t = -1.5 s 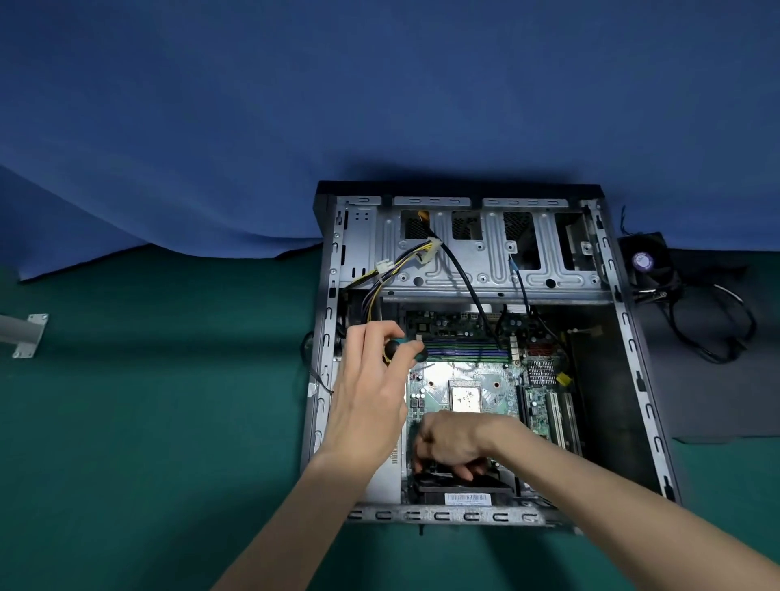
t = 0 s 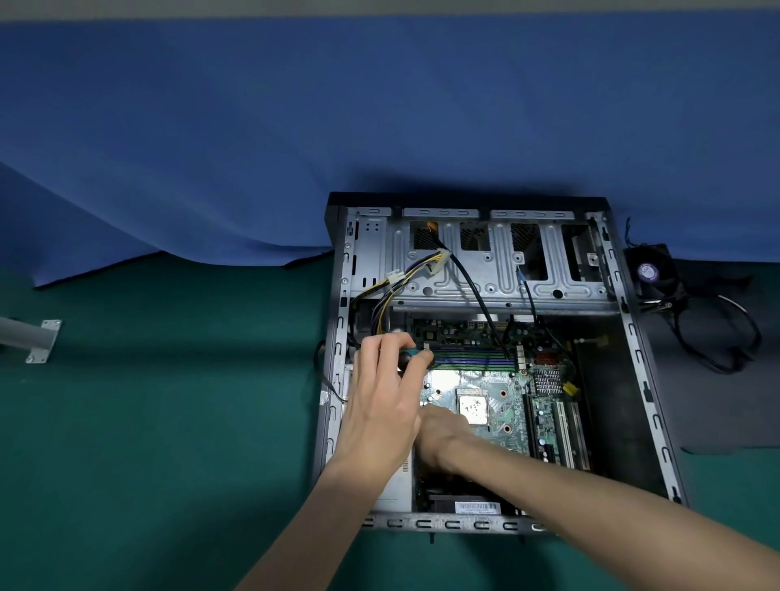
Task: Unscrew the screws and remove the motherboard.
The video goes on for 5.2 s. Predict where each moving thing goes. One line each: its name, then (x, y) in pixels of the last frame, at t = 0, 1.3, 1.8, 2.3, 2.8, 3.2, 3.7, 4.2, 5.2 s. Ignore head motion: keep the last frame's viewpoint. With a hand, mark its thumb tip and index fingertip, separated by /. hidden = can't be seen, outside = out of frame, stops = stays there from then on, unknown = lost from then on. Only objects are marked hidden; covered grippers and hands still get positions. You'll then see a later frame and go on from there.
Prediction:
teal-handled screwdriver: (420, 358) (421, 357) (435, 369) (479, 375) (488, 380) (517, 400) (551, 465) (557, 468) (590, 460)
small metal screw: hidden hidden (481, 380) (657, 359) (620, 402) hidden hidden hidden (681, 382)
left hand: (383, 399)/(417, 355) (386, 396)/(416, 353) (397, 390)/(419, 350) (479, 364)/(458, 357) (491, 369)/(461, 366) (534, 387)/(487, 385) (562, 460)/(546, 440) (568, 462)/(549, 444) (582, 483)/(577, 467)
right hand: (425, 434)/(412, 422) (432, 455)/(425, 444) (459, 389)/(461, 392) (670, 349)/(677, 350) (640, 384)/(644, 376) (664, 315)/(658, 320) (611, 337)/(616, 341) (612, 337)/(619, 343) (590, 452)/(606, 461)

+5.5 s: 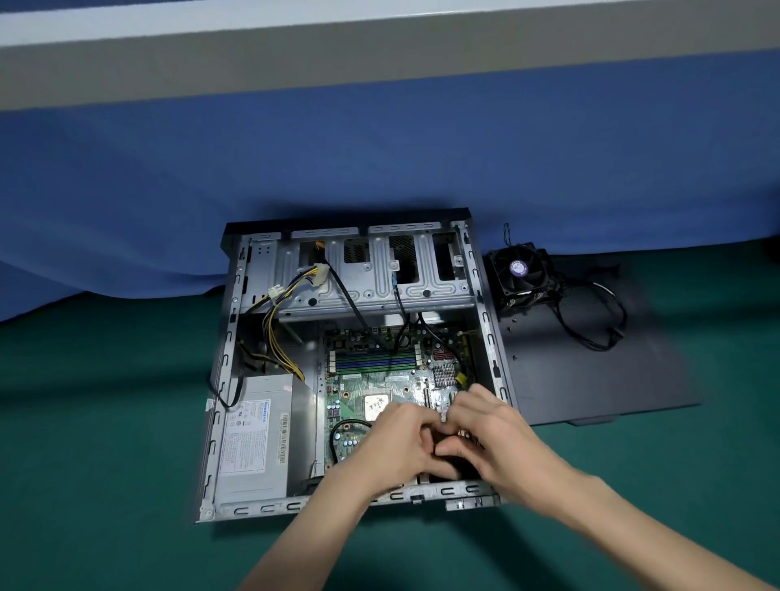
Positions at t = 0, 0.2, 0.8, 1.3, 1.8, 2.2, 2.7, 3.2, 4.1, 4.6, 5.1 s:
teal-handled screwdriver: (446, 441) (443, 443) (445, 436) (444, 435) (445, 434) (446, 431) (448, 437) (449, 433) (447, 433) (446, 434) (442, 422)
left hand: (462, 474)/(443, 449) (457, 469)/(445, 453) (454, 465)/(449, 439) (449, 455)/(448, 442) (453, 464)/(458, 438) (444, 453)/(453, 436) (457, 462)/(453, 434) (454, 452)/(452, 437) (450, 453)/(452, 436) (451, 461)/(454, 442) (436, 436)/(448, 421)
right hand: (430, 440)/(448, 442) (437, 441)/(434, 435) (443, 437)/(434, 423) (439, 442)/(435, 430) (457, 436)/(432, 421) (456, 436)/(436, 414) (447, 433)/(439, 427) (447, 437)/(438, 419) (445, 438)/(435, 417) (456, 433)/(433, 418) (431, 438)/(429, 401)

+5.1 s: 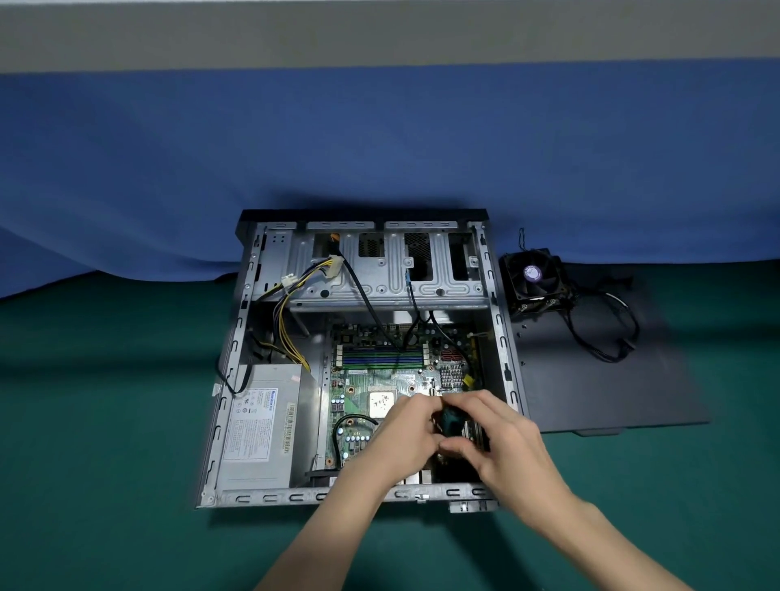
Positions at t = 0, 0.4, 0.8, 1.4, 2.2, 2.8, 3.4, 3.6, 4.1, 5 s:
teal-handled screwdriver: (450, 423) (466, 372) (470, 345) (536, 303) (581, 375) (586, 348) (440, 379) (439, 412) (461, 424) (482, 436)
small metal screw: hidden hidden hidden (457, 398) (536, 373) hidden hidden hidden hidden hidden
left hand: (442, 437)/(456, 423) (445, 460)/(443, 454) (445, 471)/(440, 446) (462, 396)/(456, 400) (517, 355)/(493, 362) (511, 335)/(500, 335) (424, 354)/(420, 344) (442, 389)/(427, 385) (470, 432)/(458, 401) (483, 447)/(486, 412)
right hand: (440, 438)/(439, 400) (470, 368)/(483, 345) (470, 339)/(485, 323) (574, 272)/(567, 269) (545, 352)/(546, 349) (589, 264)/(558, 292) (493, 316)/(499, 291) (489, 336)/(503, 293) (490, 339)/(502, 294) (499, 386)/(506, 393)

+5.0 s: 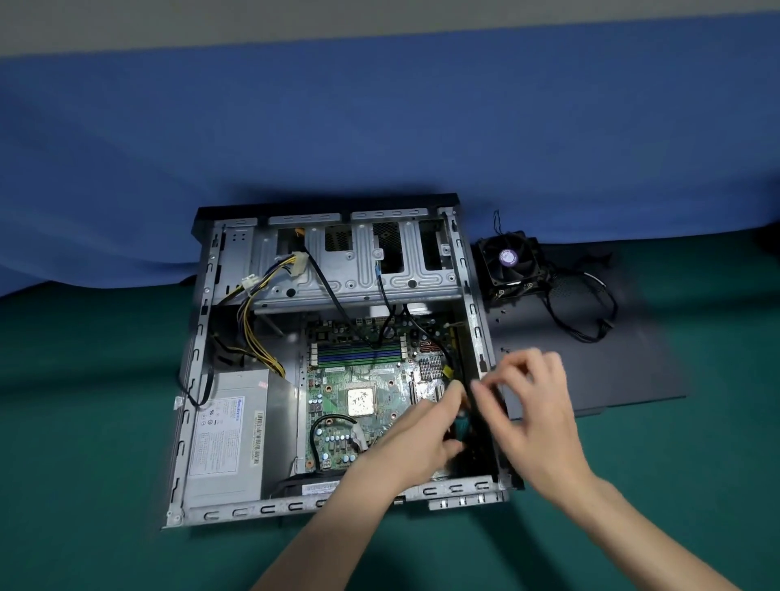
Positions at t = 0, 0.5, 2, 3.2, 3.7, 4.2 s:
left hand: (462, 440)/(463, 405) (476, 456)/(481, 436) (458, 447)/(474, 443) (467, 454)/(478, 422) (475, 455)/(478, 420) (474, 453)/(472, 424)
right hand: (472, 381)/(481, 387) (468, 428)/(473, 423) (453, 446)/(453, 426) (466, 429)/(455, 405) (464, 427)/(455, 407) (460, 429)/(454, 409)

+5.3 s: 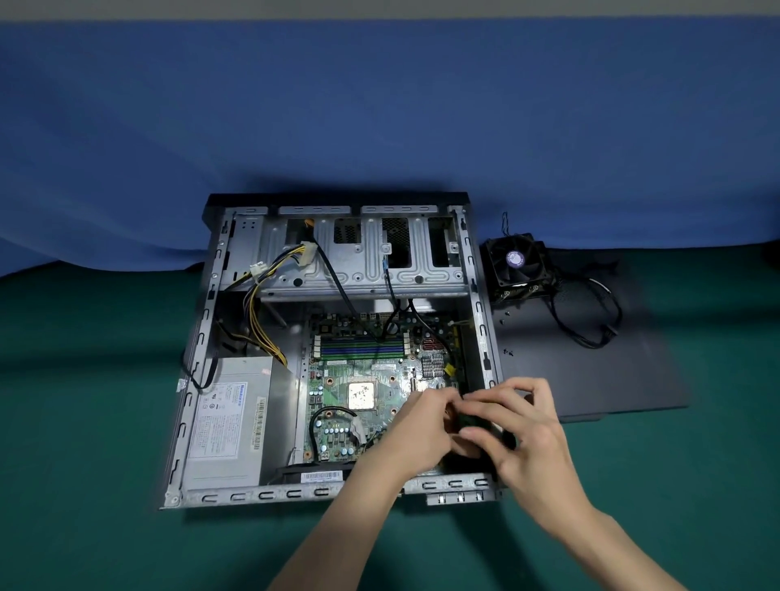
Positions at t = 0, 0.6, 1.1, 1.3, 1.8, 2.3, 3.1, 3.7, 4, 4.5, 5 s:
teal-handled screwdriver: (467, 423) (465, 420) (464, 421) (465, 419) (463, 419) (461, 419) (462, 420) (460, 419) (463, 417) (478, 352) (457, 326)
left hand: (475, 444)/(474, 423) (473, 447)/(471, 418) (469, 449)/(469, 435) (470, 451)/(475, 425) (466, 440)/(472, 422) (464, 444)/(469, 429) (462, 437)/(469, 424) (459, 437)/(470, 417) (466, 446)/(468, 422) (440, 460)/(443, 451) (453, 435)/(465, 428)
right hand: (464, 422)/(458, 401) (467, 421)/(457, 401) (483, 425)/(455, 386) (472, 421)/(456, 398) (464, 419)/(455, 397) (464, 424)/(457, 395) (467, 416)/(453, 398) (461, 417)/(450, 403) (461, 425)/(451, 400) (484, 344)/(487, 325) (460, 316)/(469, 302)

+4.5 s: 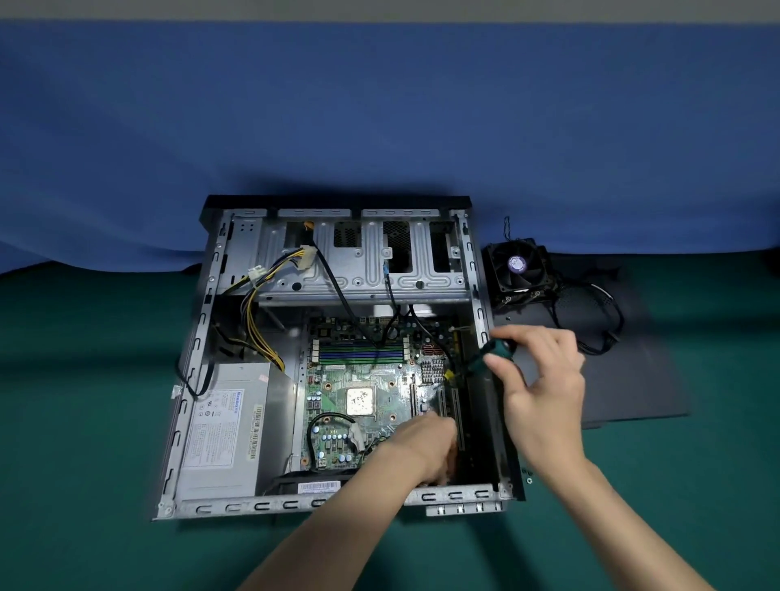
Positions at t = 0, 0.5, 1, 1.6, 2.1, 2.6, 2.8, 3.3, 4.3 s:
teal-handled screwdriver: (480, 362) (458, 334) (460, 332) (459, 333) (460, 334) (459, 333) (461, 331) (583, 339) (550, 366)
small metal screw: hidden hidden hidden hidden hidden hidden hidden (454, 330) (525, 364)
left hand: (439, 468)/(442, 459) (453, 443)/(465, 436) (461, 451)/(484, 439) (457, 456)/(474, 450) (451, 462)/(440, 461) (450, 449)/(452, 452) (450, 462)/(445, 459) (458, 339)/(459, 336) (427, 292)/(427, 273)
right hand: (486, 353)/(490, 334) (462, 324)/(471, 310) (460, 325)/(471, 311) (460, 325)/(471, 311) (459, 326)/(470, 312) (459, 327)/(470, 313) (458, 325)/(470, 311) (562, 270)/(562, 271) (530, 360)/(534, 366)

